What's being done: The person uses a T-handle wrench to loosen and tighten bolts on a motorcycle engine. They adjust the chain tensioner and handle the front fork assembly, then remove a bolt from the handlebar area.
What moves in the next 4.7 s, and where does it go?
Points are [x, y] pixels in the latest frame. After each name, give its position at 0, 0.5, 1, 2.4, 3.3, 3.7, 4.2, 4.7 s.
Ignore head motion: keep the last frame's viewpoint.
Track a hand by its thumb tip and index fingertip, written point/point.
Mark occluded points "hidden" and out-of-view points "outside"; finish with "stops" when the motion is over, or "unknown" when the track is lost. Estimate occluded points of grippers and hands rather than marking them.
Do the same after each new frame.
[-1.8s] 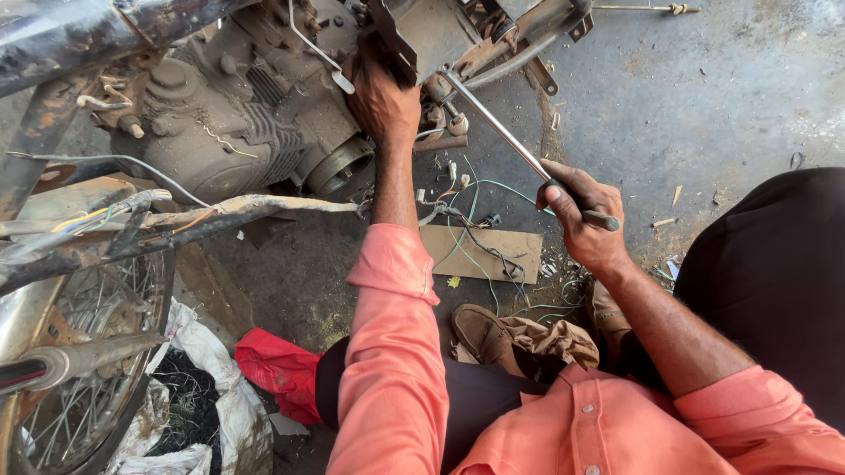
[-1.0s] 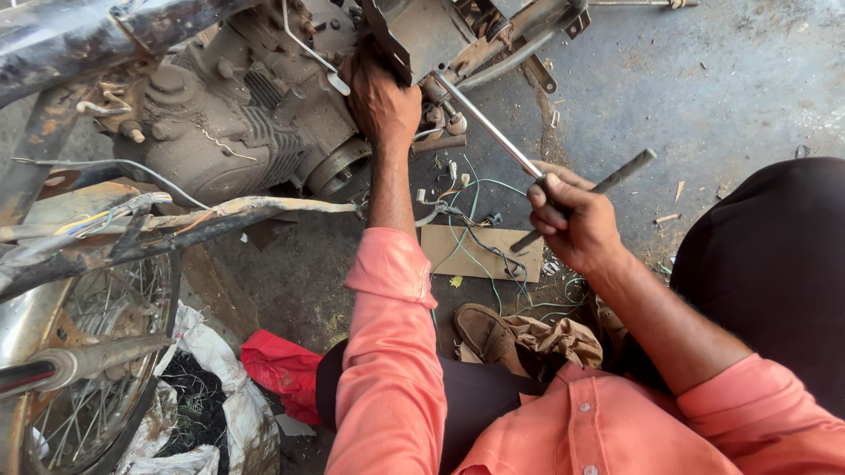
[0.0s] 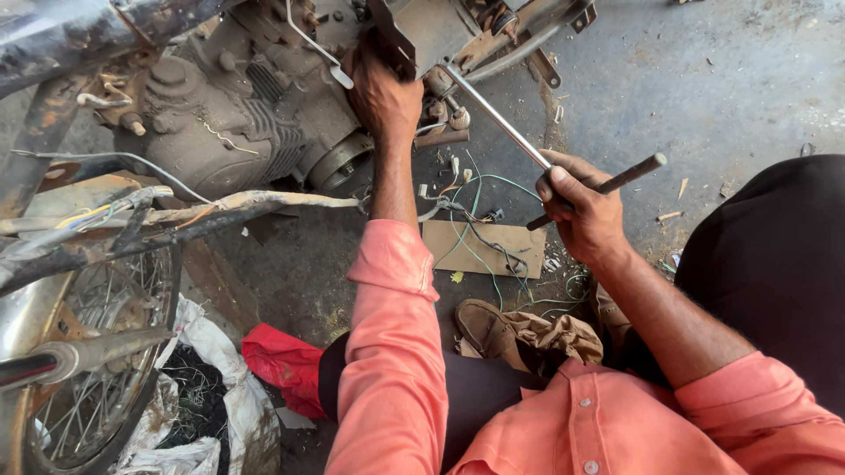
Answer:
T-handle socket wrench: [512, 132] [507, 134] [514, 127] [533, 116] [524, 139] [518, 141] [517, 134] [510, 137]
left hand: [404, 53]/[375, 28] [402, 52]/[376, 33] [401, 52]/[381, 29] [409, 43]/[375, 21] [427, 94]/[366, 41] [431, 90]/[317, 35] [448, 72]/outside [435, 66]/[337, 13]
right hand: [555, 174]/[539, 157] [541, 180]/[539, 156] [556, 174]/[551, 154] [563, 165]/[560, 146] [566, 179]/[559, 162] [562, 181]/[553, 165] [562, 175]/[554, 162] [548, 186]/[541, 169]

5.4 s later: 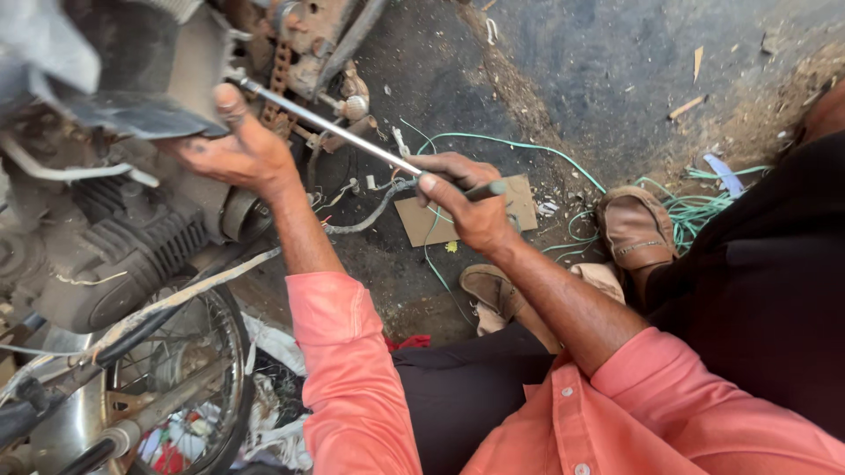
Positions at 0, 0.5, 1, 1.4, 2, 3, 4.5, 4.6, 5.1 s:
T-handle socket wrench: [354, 140] [358, 138] [386, 123] [391, 130] [391, 123] [390, 120] [408, 100] [407, 106] [412, 102]
left hand: [220, 89]/[147, 102] [209, 81]/[165, 96] [231, 80]/[160, 81] [234, 75]/[160, 75] [230, 80]/[149, 83] [246, 84]/[163, 86] [231, 115]/[219, 75] [235, 127]/[214, 81] [292, 106]/[275, 89]
right hand: [423, 178]/[407, 161] [423, 184]/[411, 166] [440, 170]/[428, 152] [443, 177]/[433, 157] [444, 179]/[440, 153] [445, 176]/[439, 154] [459, 151]/[447, 137] stops

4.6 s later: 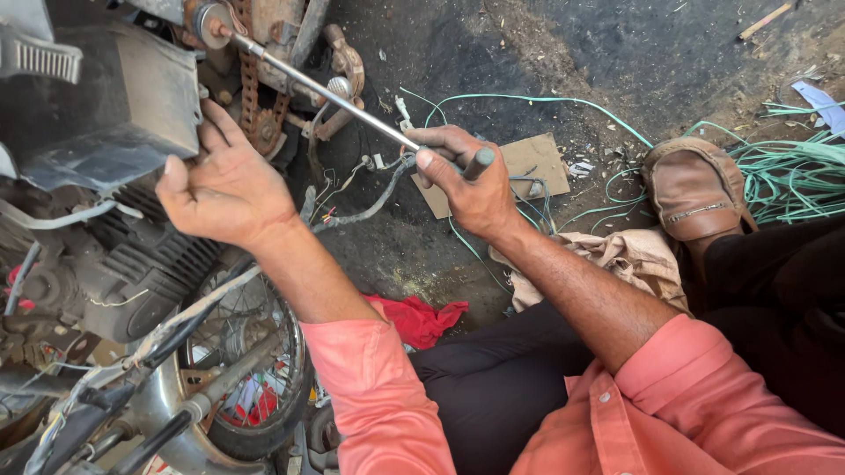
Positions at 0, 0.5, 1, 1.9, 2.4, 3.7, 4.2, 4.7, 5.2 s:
T-handle socket wrench: [354, 110] [360, 103] [371, 99] [200, 248] [170, 308] [161, 340] [270, 242] [152, 382] [152, 382]
left hand: [175, 165]/[150, 115] [245, 120]/[223, 104] [192, 153]/[196, 146] [201, 172]/[204, 163] [270, 127]/[249, 119] [261, 78]/[251, 71] [202, 141]/[195, 101] [209, 149]/[199, 113] [198, 193]/[169, 206]
right hand: [420, 156]/[410, 135] [424, 151]/[412, 131] [435, 144]/[425, 127] [445, 142]/[439, 117] [446, 138]/[441, 111] [450, 137]/[445, 112] [507, 118]/[500, 90] [522, 103]/[547, 50] [200, 125]/[212, 115]

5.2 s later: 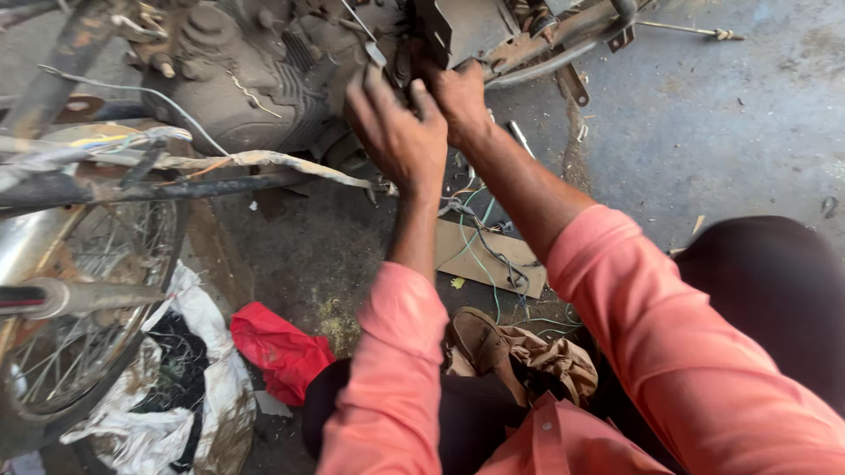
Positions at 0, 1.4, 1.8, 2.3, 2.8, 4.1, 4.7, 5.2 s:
left hand: [416, 86]/[379, 69] [415, 64]/[358, 35] [419, 67]/[362, 40] [423, 67]/[365, 39] [422, 68]/[369, 38] [409, 67]/[362, 34] [393, 74]/[358, 35] [396, 77]/[361, 36]
right hand: [420, 57]/[421, 61] [431, 42]/[443, 55] [439, 40]/[438, 46] [436, 63]/[453, 66] [427, 72]/[428, 51] [438, 52]/[422, 58] [413, 20]/[430, 40] [417, 49]/[420, 49]

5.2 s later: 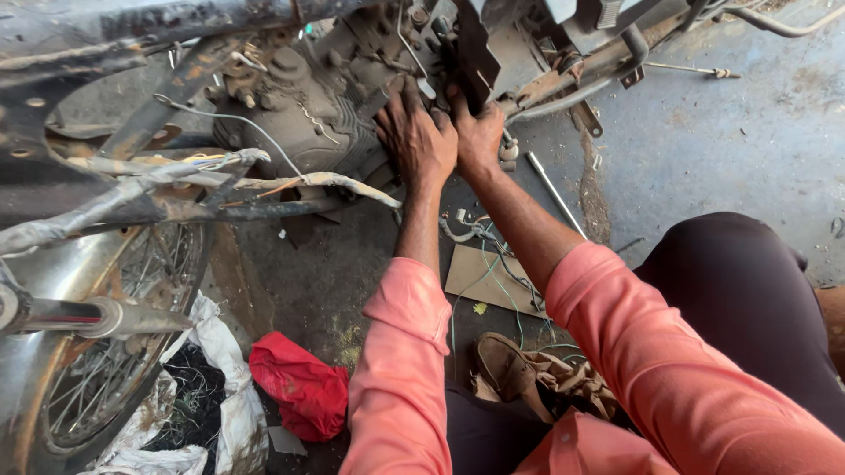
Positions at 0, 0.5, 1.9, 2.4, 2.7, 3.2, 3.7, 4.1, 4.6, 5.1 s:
T-handle socket wrench: [561, 203] [561, 203] [561, 180] [535, 201] [543, 199] [569, 185] [575, 187] [571, 185] [561, 185] [524, 234]
left hand: [437, 114]/[407, 80] [454, 131]/[441, 114] unknown
right hand: [453, 91]/[454, 92] [553, 244]/[580, 223] [573, 226]/[555, 213] [538, 248]/[536, 239] [550, 259]/[541, 245] [578, 239]/[577, 230] [581, 229]/[578, 223] [581, 225]/[575, 219] [572, 227]/[564, 222] [552, 273]/[541, 272]

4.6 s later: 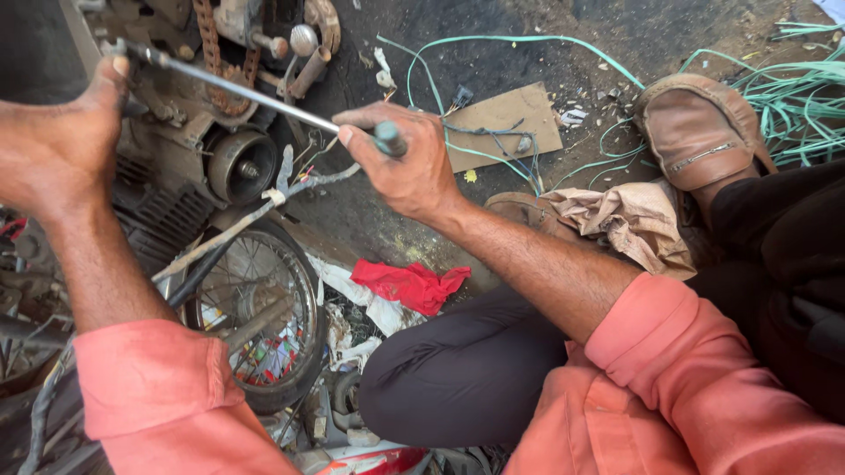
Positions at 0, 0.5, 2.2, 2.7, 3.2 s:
T-handle socket wrench: [275, 104] [391, 106] [413, 62] [400, 12] outside
left hand: [107, 97]/[30, 117] [147, 99]/outside [175, 162]/[152, 130] unknown
right hand: [348, 133]/[344, 123] [465, 115]/[457, 123] [504, 40]/[486, 51] [437, 23]/[456, 23] outside

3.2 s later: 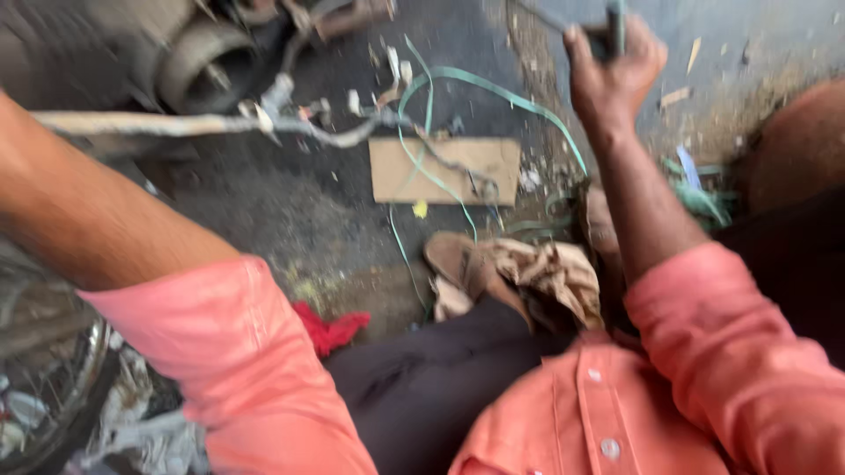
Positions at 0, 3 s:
T-handle socket wrench: [548, 20] [476, 26]
right hand: [574, 37]/[591, 45] [492, 78]/[491, 80]

